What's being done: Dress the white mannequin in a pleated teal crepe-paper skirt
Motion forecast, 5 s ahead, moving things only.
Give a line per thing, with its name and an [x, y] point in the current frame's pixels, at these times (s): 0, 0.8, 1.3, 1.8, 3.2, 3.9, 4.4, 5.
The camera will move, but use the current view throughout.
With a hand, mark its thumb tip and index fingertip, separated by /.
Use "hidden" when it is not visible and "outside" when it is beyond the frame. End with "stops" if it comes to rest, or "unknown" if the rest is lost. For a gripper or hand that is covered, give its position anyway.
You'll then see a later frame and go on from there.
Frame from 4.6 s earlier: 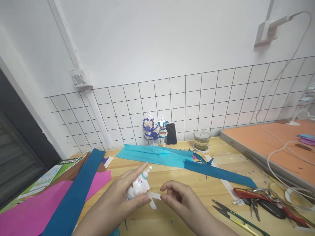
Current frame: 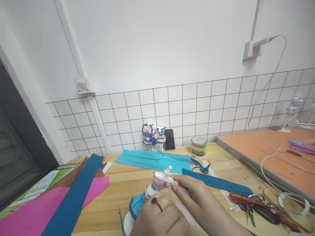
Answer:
white mini mannequin with teal skirt: [150, 192] [150, 194] [141, 197] [143, 198] [135, 193] [129, 198] [135, 190] [130, 195]
thin roll of double-sided tape: hidden [177, 191] [174, 194] [171, 198] [137, 206] [133, 211] [127, 205] [119, 210]
white tape backing strip: [181, 207] [180, 206] [171, 207] hidden [133, 217] [105, 217] [111, 209] [102, 209]
left hand: [174, 216]/[175, 229] [161, 182]/[157, 166] [154, 181]/[151, 167] [148, 181]/[146, 159] [129, 174]/[135, 158] [123, 178]/[125, 184] [128, 185]/[126, 179] [127, 178]/[122, 176]
right hand: [172, 184]/[163, 182] [174, 190]/[164, 171] [174, 201]/[170, 211] [172, 196]/[174, 207] [141, 219]/[137, 231] outside/[109, 232] [109, 230]/[103, 225] [242, 226]/[230, 227]

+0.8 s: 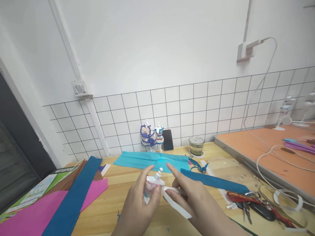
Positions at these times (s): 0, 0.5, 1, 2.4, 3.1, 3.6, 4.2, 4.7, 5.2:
white mini mannequin with teal skirt: [149, 195] [140, 199] [141, 199] [134, 195] [127, 200] [133, 192] [128, 197] stops
thin roll of double-sided tape: [175, 191] [172, 195] [168, 198] [135, 208] [130, 213] [125, 208] [116, 212] stops
yellow and black thread snips: [239, 225] [239, 225] [239, 225] [239, 225] [239, 225] [239, 225] [232, 222] [152, 185] [114, 183]
white tape backing strip: [177, 206] [169, 207] hidden [130, 219] [103, 220] [109, 212] [100, 212] hidden hidden
left hand: [158, 183]/[155, 168] [152, 182]/[150, 169] [146, 183]/[144, 161] [126, 176]/[133, 160] [120, 180]/[123, 186] [125, 187]/[124, 181] [124, 180]/[120, 178] [127, 181]/[122, 185] [127, 183]/[122, 187]
right hand: [171, 191]/[162, 172] [172, 201]/[168, 211] [169, 197]/[171, 207] [139, 220]/[135, 233] outside/[107, 235] [107, 233]/[101, 228] [240, 224]/[228, 226] [161, 184]/[155, 173] [148, 174]/[144, 181]

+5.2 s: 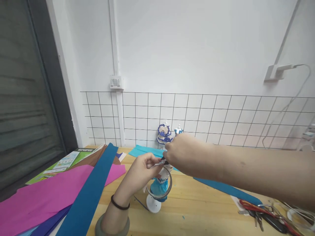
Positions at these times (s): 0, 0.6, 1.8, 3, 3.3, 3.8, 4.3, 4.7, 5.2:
white mini mannequin with teal skirt: [161, 177] [161, 177] [165, 179] [162, 176] [162, 173] [162, 174] [172, 169] stops
thin roll of double-sided tape: [159, 182] [160, 183] [163, 186] [156, 179] [150, 178] [127, 162] [125, 185] [134, 192] [134, 192]
yellow and black thread snips: [164, 159] [161, 161] [160, 163] [164, 155] [165, 155] [165, 157] [175, 143] [178, 142] [201, 133]
white tape backing strip: hidden hidden hidden hidden hidden hidden [132, 180] [159, 192] [159, 192]
left hand: [168, 163]/[161, 167] [168, 162]/[161, 163] [172, 164]/[165, 165] [157, 159]/[154, 163] [154, 158]/[149, 162] [131, 145]/[128, 147] [137, 171]/[135, 169] [151, 176]/[146, 166] [179, 171]/[167, 154]
right hand: [185, 160]/[181, 165] [179, 166]/[178, 170] [185, 172]/[184, 172] [179, 152]/[173, 154] [176, 151]/[174, 155] [174, 152]/[175, 156] [176, 146]/[178, 150] [175, 145]/[174, 148] [194, 137]/[191, 144]

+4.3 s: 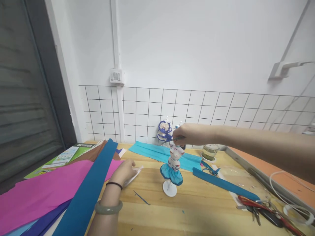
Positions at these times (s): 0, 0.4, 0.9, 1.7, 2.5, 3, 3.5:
white mini mannequin with teal skirt: [174, 165] [175, 164] [176, 165] [177, 164] [187, 170] stops
thin roll of double-sided tape: [126, 180] [135, 187] stops
yellow and black thread snips: [178, 138] [181, 138] [205, 130] [220, 203] stops
white tape backing strip: [135, 175] [164, 187] stops
left hand: [138, 167]/[136, 165] [152, 172]/[147, 162] [180, 167]/[169, 150] [181, 162]/[169, 145] [190, 168]/[181, 151] [188, 167]/[187, 155] [186, 166]/[186, 153]
right hand: [179, 142]/[180, 146] [178, 141]/[176, 145] [197, 134]/[193, 141] [194, 150]/[189, 148] [192, 139]/[191, 146] [190, 139]/[194, 149] [188, 139]/[190, 148]

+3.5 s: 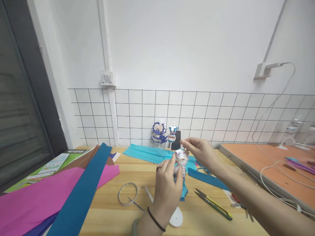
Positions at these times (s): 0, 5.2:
white mini mannequin with teal skirt: [180, 172] [173, 169]
left hand: [179, 168]/[178, 154] [177, 176]/[169, 156]
right hand: [180, 141]/[183, 149] outside

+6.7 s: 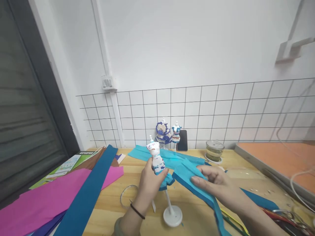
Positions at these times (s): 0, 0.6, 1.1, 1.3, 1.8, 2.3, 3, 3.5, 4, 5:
white mini mannequin with teal skirt: [159, 168] [165, 172] [167, 176] [169, 178] [168, 175] [166, 183] [172, 185] [169, 180] [170, 182] [189, 186]
light teal crepe-paper strip: [203, 188] [210, 191] [215, 199] [215, 202] [226, 206] [224, 206] [219, 208] [219, 207] [221, 206] [230, 200]
left hand: [167, 169]/[161, 162] [175, 178]/[168, 167] [178, 182]/[171, 172] [177, 185]/[174, 174] [173, 182]/[173, 165] [160, 178]/[185, 172] [165, 177]/[183, 207] [163, 172]/[182, 203] [163, 172]/[182, 206] [183, 186]/[182, 166]
right hand: [191, 176]/[203, 189] [195, 177]/[199, 187] [193, 180]/[202, 193] [192, 184]/[201, 196] [193, 173]/[191, 191] [191, 169]/[185, 173] [184, 172]/[180, 180] [185, 173]/[183, 187] [188, 166]/[181, 171] [198, 160]/[197, 169]

